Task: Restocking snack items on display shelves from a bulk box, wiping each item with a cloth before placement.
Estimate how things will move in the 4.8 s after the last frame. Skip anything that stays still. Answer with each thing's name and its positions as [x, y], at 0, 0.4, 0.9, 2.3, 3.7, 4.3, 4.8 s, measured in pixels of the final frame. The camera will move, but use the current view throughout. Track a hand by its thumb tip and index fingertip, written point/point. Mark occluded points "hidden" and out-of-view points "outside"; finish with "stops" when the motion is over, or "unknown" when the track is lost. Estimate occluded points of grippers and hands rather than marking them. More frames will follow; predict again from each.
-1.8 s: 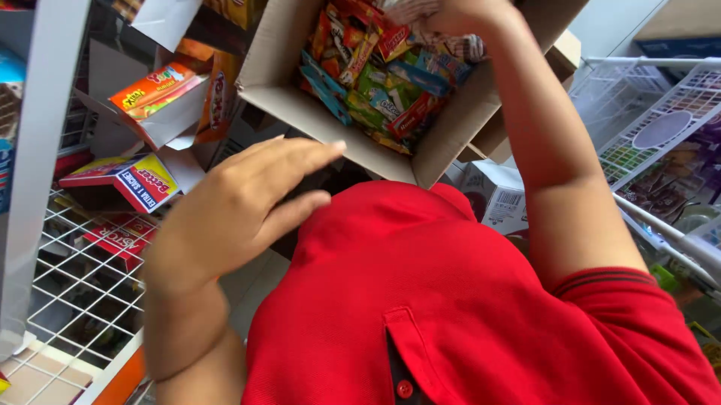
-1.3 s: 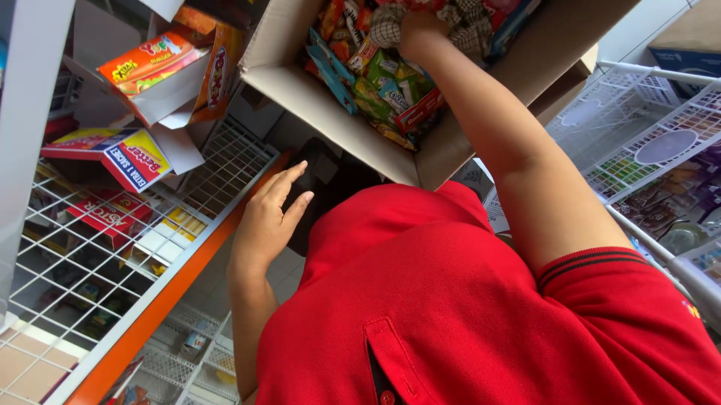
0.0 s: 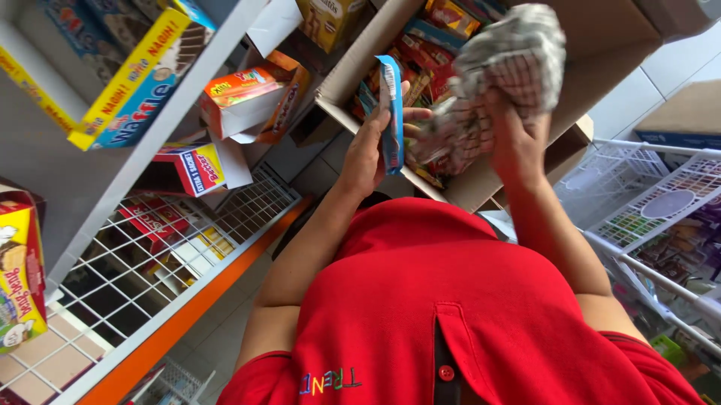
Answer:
checkered cloth: [501, 79] [428, 77] [433, 108] [437, 159] [550, 116] [91, 48] [154, 10]
blue Waffle snack bar: [390, 115] [419, 99] [393, 93] [385, 107] [85, 30] [93, 16] [144, 3]
left hand: [389, 109]/[406, 83] [405, 105]/[421, 80] [384, 88]/[397, 62] [345, 102]/[340, 70] [82, 12]/[63, 8] [93, 86]/[12, 29] [121, 85]/[26, 25]
right hand: [492, 93]/[493, 70] [419, 114]/[445, 52] [428, 156]/[429, 128] [447, 136]/[444, 110] [565, 117]/[578, 92] [198, 49]/[237, 4] outside

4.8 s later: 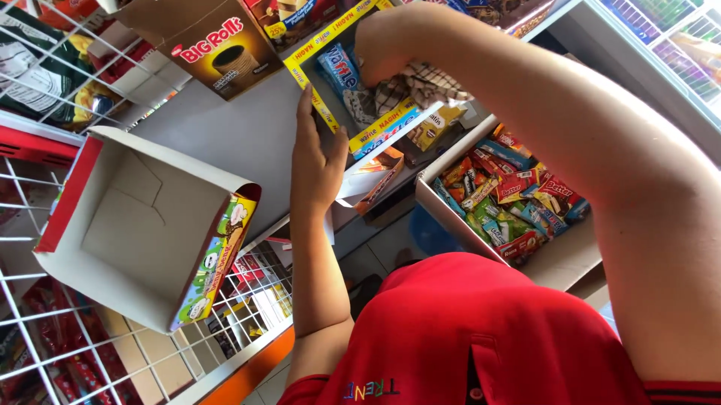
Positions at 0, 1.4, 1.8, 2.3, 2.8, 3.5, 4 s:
checkered cloth: [426, 85] [474, 49] [474, 49] [474, 49] [474, 49] [474, 49] hidden
blue Waffle snack bar: [347, 83] [320, 95] [317, 93] [318, 89] [319, 91] [324, 98] [326, 106]
left hand: [342, 129]/[307, 84] [336, 135]/[330, 104] [336, 132]/[324, 99] [335, 134]/[327, 101] [337, 134]/[325, 100] [335, 134]/[322, 99] [322, 120]/[317, 97]
right hand: [372, 82]/[379, 68] [368, 119]/[352, 49] [359, 111]/[342, 87] [357, 108]/[344, 91] [350, 92]/[316, 71] [351, 120]/[322, 81] unknown

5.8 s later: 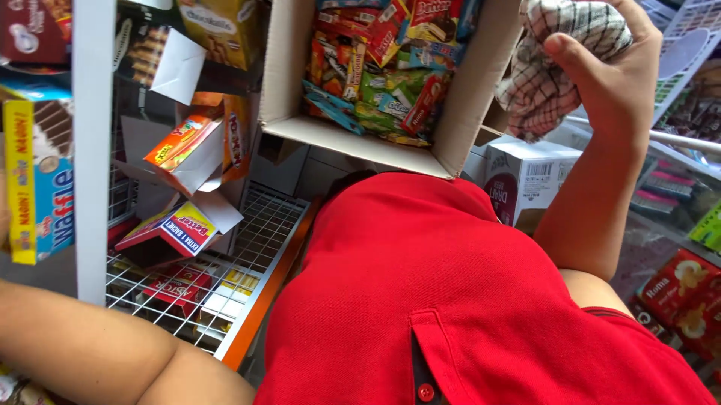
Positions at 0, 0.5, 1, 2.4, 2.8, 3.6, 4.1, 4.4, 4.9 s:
checkered cloth: [554, 62] [439, 66] hidden [392, 112] [323, 127] [322, 194] [338, 217] [318, 211] [386, 161]
blue Waffle snack bar: hidden hidden hidden [325, 129] [282, 82] [295, 131] [319, 158] [138, 145] outside
right hand: [553, 34]/[569, 4] [407, 70]/[411, 61] [423, 52]/[425, 20] [385, 61]/[373, 44] [340, 162]/[333, 129] [343, 184]/[297, 142] [342, 154]/[335, 137] [330, 142]/[315, 114] [400, 80]/[395, 70]

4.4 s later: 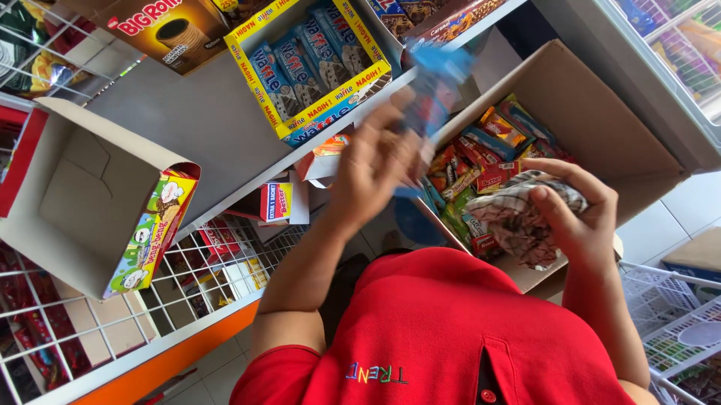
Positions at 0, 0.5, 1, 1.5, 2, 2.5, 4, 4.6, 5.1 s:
checkered cloth: [524, 216] [555, 223] [547, 224] [549, 226] [576, 240] [621, 221] [564, 182] [545, 151] [542, 197]
blue Waffle snack bar: [428, 107] [296, 38] [311, 41] [318, 30] hidden hidden [360, 5] stops
blue Waffle snack bar: [490, 143] [490, 143] [490, 143] [490, 143] [490, 143] [490, 143] [519, 151] [503, 155] [500, 164]
left hand: [410, 143]/[404, 103] [295, 13]/[297, 1] [305, 23]/outside [327, 52]/outside [328, 54]/[321, 23] unknown
right hand: [534, 188]/[532, 167] [584, 187]/[580, 180] [568, 190]/[565, 182] [570, 192]/[568, 182] [609, 209]/[607, 201] [635, 195]/[637, 187] [541, 178]/[546, 176] [539, 179]/[553, 163] [571, 166]/[562, 156]

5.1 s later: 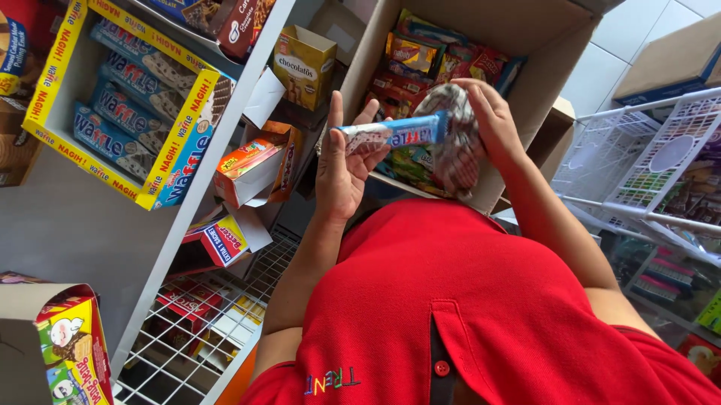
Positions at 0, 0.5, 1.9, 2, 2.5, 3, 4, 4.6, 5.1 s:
checkered cloth: [456, 135] [443, 127] [456, 151] [452, 150] [469, 146] [474, 150] [504, 138] [511, 92] [508, 88]
blue Waffle snack bar: [391, 134] [375, 116] [432, 99] [428, 101] [118, 135] [131, 108] [136, 95] stops
left hand: [330, 131]/[335, 92] [360, 107]/[356, 81] [399, 147]/[402, 114] [407, 154]/[405, 112] [148, 157]/[108, 132] [128, 101]/[101, 87] [161, 127]/[122, 114] [171, 124]/[156, 117] [385, 169]/[384, 157]
right hand: [464, 91]/[453, 83] [415, 186]/[407, 168] [445, 95]/[436, 103] [439, 97]/[430, 106] [470, 89]/[456, 86] [479, 89]/[468, 86] [516, 84]/[506, 85] [503, 47]/[496, 32] [452, 44]/[462, 26]

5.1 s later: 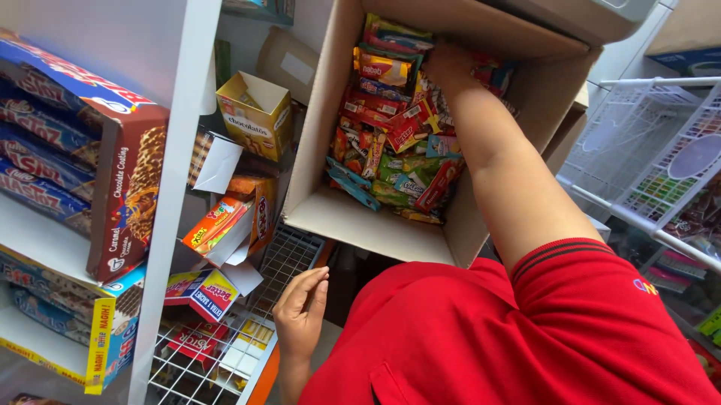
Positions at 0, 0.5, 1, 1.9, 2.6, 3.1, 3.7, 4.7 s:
checkered cloth: [477, 137] [471, 137] [442, 254] [354, 307] [278, 297] [290, 368] [359, 298] [378, 275]
blue Waffle snack bar: hidden [385, 95] [320, 241] [278, 279] [227, 272] [159, 354] [14, 333] [47, 295]
left hand: [325, 283]/[324, 270] [315, 255]/[311, 235] [261, 254]/[274, 212] [219, 275]/[218, 229] [215, 287]/[242, 249] [158, 401]/[122, 362] [28, 328]/outside [65, 292]/[34, 283]
right hand: [425, 59]/[435, 35] [416, 107]/[428, 102] [401, 237]/[406, 218] [333, 304]/[322, 268] [279, 344]/[239, 335] [295, 365]/[274, 361] [347, 282]/[345, 268] [365, 258]/[368, 241]

